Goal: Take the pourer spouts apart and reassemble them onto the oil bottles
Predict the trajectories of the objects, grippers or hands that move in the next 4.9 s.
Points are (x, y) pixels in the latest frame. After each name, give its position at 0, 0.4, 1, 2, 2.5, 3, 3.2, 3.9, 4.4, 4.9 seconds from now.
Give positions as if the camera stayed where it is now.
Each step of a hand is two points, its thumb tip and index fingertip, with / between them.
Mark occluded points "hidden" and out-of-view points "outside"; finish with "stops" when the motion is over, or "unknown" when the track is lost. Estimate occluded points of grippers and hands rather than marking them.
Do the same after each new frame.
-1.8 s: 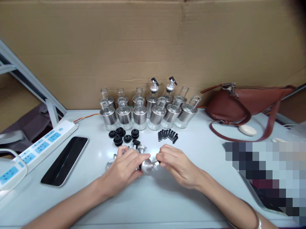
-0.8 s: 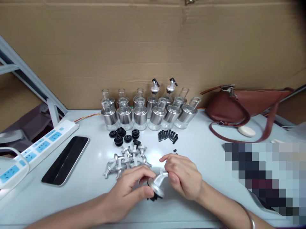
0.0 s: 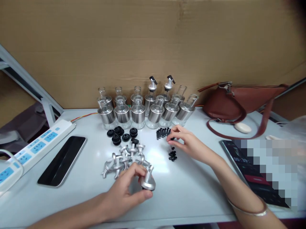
left hand: (151, 191)/(143, 181) (150, 189)/(142, 180) (150, 188)/(143, 177) (149, 187)/(142, 177) (149, 188)/(141, 178) (149, 188)/(142, 177) (149, 187)/(142, 177) stops
right hand: (169, 140)/(168, 143) (172, 145)/(168, 149) (172, 146)/(167, 148) (173, 147)/(169, 150) (171, 149)/(168, 150) (173, 146)/(171, 149) (174, 143)/(171, 149) (171, 141)/(171, 144) (179, 153)/(176, 152) (181, 152)/(176, 154)

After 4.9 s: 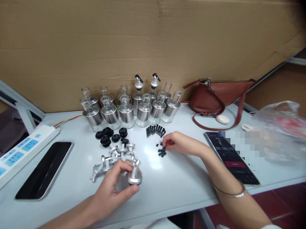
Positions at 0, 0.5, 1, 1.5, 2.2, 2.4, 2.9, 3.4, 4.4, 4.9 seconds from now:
silver pourer spout body: (135, 175) (136, 174) (126, 164) (126, 160) (66, 84) (71, 88) (74, 94) (77, 92) hidden outside
black rubber stopper: (134, 184) (134, 183) (118, 165) (117, 162) hidden hidden hidden hidden hidden outside
left hand: (137, 184)/(132, 177) (138, 183)/(134, 176) (120, 166)/(129, 163) (120, 160)/(128, 155) (59, 81)/(71, 84) (69, 84)/(73, 86) unknown
right hand: (169, 147)/(166, 150) (165, 142)/(157, 147) (150, 146)/(149, 150) (123, 159)/(133, 173) (83, 98)/(76, 83) (84, 106)/(79, 92) (80, 106)/(84, 106) (83, 104)/(89, 105) unknown

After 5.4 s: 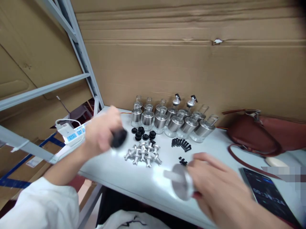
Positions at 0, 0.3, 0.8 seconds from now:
silver pourer spout body: (182, 181) (190, 160) (189, 166)
black rubber stopper: (133, 142) (133, 125) (136, 129)
right hand: (182, 176)/(185, 192) (198, 165)/(190, 159) (196, 172)/(190, 164)

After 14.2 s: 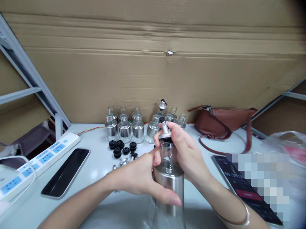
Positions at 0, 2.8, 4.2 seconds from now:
glass oil bottle with steel sleeve: (168, 184) (148, 120) (148, 120)
silver pourer spout with black stopper: (165, 132) (156, 151) (146, 180)
black spout flip lever: (162, 120) (159, 147) (151, 172)
right hand: (171, 126)/(161, 129) (152, 144)/(151, 143) (147, 180)/(149, 170)

